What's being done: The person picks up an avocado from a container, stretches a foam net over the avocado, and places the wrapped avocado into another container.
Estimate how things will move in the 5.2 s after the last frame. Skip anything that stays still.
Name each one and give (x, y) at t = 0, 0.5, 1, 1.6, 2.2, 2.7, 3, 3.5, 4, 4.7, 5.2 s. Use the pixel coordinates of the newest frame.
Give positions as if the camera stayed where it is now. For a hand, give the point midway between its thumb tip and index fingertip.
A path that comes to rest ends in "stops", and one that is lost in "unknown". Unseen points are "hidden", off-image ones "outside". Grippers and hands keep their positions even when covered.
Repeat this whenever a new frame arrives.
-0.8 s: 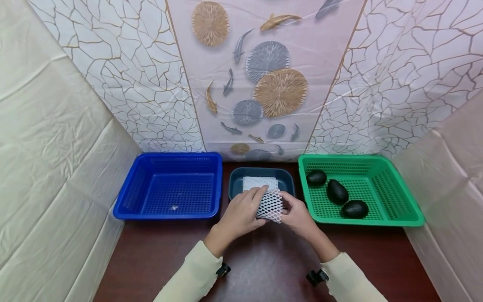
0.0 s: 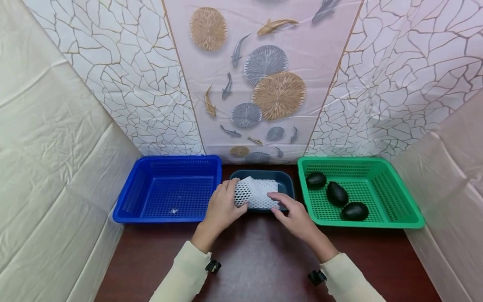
avocado wrapped in white foam net: (242, 192) (220, 182) (201, 182) (199, 191) (202, 196) stops
left hand: (248, 190) (224, 181) (206, 178) (204, 183) (209, 191) (210, 195) (210, 194) (204, 186) (201, 182) (209, 178) (229, 188)
right hand: (273, 201) (251, 206) (235, 209) (223, 218) (222, 222) (223, 223) (223, 224) (223, 223) (233, 219) (267, 210) (290, 202)

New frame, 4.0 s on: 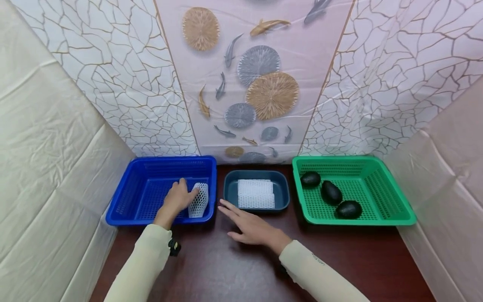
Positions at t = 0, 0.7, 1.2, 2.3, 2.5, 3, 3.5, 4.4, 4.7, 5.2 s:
dark green avocado: (331, 192) (331, 192) (331, 192) (331, 192) (331, 192) (329, 190) (328, 189) (330, 186) (333, 182) (334, 183)
left hand: (196, 183) (204, 179) (224, 188) (249, 211) (249, 212) (248, 211) stops
right hand: (228, 219) (262, 209) (284, 201) (336, 185) (334, 185) (332, 184) (331, 185) (332, 184) stops

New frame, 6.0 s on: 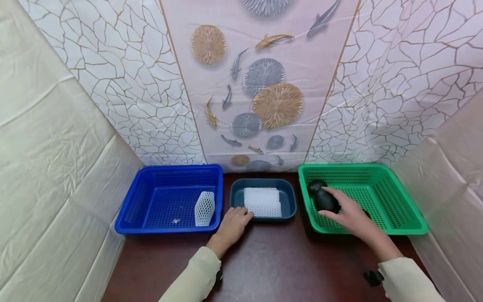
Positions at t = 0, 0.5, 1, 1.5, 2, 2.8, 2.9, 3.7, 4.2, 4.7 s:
dark green avocado: (326, 201) (309, 213) (297, 228) (289, 240) (287, 244) (285, 244) (285, 244) (286, 244) (288, 244) (290, 245)
left hand: (254, 216) (254, 215) (254, 215) (254, 215) (254, 215) (254, 215) (254, 215) (254, 215) (254, 215) (259, 203)
right hand: (325, 198) (306, 210) (293, 224) (289, 237) (289, 241) (287, 241) (286, 241) (286, 241) (288, 235) (290, 223)

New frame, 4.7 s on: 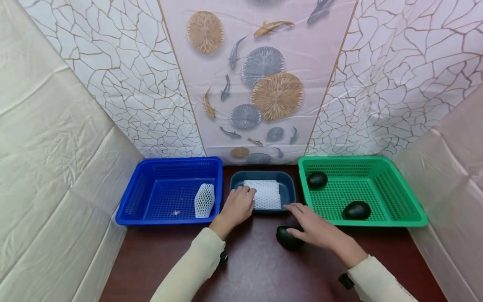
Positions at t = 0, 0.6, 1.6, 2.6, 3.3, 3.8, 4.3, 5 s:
white foam net sleeve: (263, 196) (264, 196) (266, 196) (266, 196) (270, 197) (274, 199) (276, 199) (274, 207)
left hand: (258, 196) (260, 192) (260, 196) (260, 190) (266, 187) (268, 188) (276, 189) (283, 193)
right hand: (290, 216) (288, 204) (285, 197) (291, 193) (291, 193) (291, 200) (291, 200) (288, 204)

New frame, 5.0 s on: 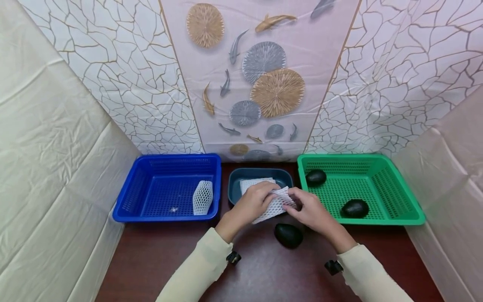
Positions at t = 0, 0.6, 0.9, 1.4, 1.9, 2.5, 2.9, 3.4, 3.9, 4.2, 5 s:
left hand: (282, 191) (271, 188) (270, 188) (275, 194) (274, 197) (272, 193) (266, 191) (268, 194) (278, 201) (283, 205) (270, 201)
right hand: (287, 202) (284, 214) (285, 213) (287, 207) (284, 202) (285, 207) (287, 209) (290, 207) (291, 206) (290, 209) (292, 210)

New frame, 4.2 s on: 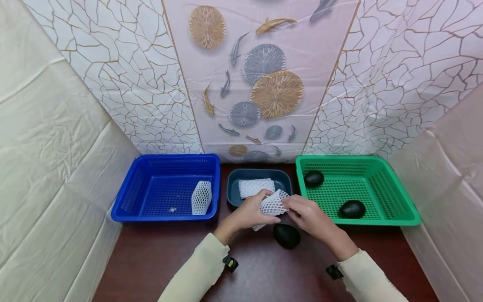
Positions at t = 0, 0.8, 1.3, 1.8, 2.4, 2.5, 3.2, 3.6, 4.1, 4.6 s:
dark green avocado: (286, 236) (286, 236) (286, 236) (286, 236) (286, 235) (286, 233) (289, 215) (286, 206) (281, 205) (278, 205)
white foam net sleeve: (272, 205) (265, 201) (264, 202) (259, 203) (257, 202) (257, 202) (257, 200) (258, 201) (263, 204) (264, 206)
left hand: (281, 205) (269, 201) (266, 201) (262, 202) (260, 201) (259, 201) (260, 199) (260, 200) (265, 200) (270, 203)
right hand: (288, 209) (291, 210) (285, 229) (288, 233) (289, 232) (289, 230) (293, 213) (291, 205) (286, 205) (282, 205)

